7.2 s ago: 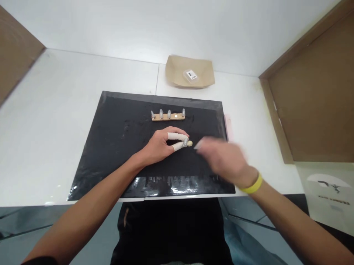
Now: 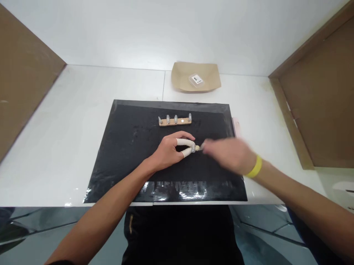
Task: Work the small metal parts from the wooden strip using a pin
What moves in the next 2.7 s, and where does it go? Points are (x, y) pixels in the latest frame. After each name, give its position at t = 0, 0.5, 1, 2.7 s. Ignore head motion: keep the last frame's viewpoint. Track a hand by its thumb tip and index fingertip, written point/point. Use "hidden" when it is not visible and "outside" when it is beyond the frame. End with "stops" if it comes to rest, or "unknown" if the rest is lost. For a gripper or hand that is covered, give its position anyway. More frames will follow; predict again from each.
small metal pin: (202, 147) (201, 152) (199, 159) (197, 173)

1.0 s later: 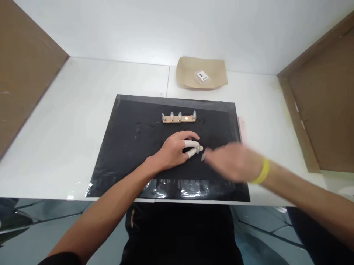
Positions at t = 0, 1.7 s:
small metal pin: (203, 157) (199, 171)
right hand: (220, 160)/(208, 159) (208, 178)/(201, 174)

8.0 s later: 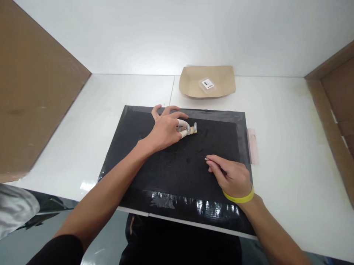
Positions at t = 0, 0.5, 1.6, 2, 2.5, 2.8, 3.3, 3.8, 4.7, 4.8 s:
small silver-gray metal part: (195, 126) (195, 126) (195, 126) (195, 126) (195, 126) (195, 126) (195, 126) (196, 126) (206, 158) (194, 159)
small metal pin: (206, 159) (206, 159) hidden hidden hidden (219, 183) stops
left hand: (178, 130)/(186, 133) (194, 140)/(195, 117) (186, 141)/(190, 115) (175, 136)/(198, 122) (163, 129)/(207, 122) (203, 130)/(200, 119) (194, 131)/(192, 128) (196, 131)/(192, 133) (202, 159)/(203, 159) (193, 160)/(193, 159)
right hand: (210, 161)/(204, 158) (210, 162)/(204, 159) (213, 222)/(202, 229) (208, 205)/(202, 215) (247, 183)/(236, 185) (223, 185)/(215, 186) stops

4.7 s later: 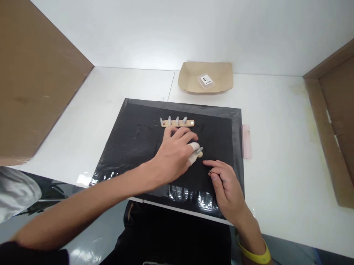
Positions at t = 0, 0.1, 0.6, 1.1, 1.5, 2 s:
small silver-gray metal part: (199, 150) (188, 150) (170, 147) (170, 146) (173, 147) (169, 151)
left hand: (195, 151)/(196, 152) (187, 152)/(187, 151) (179, 160)/(173, 147) (172, 150)/(173, 145) (172, 150)/(176, 144) (170, 150)/(175, 149)

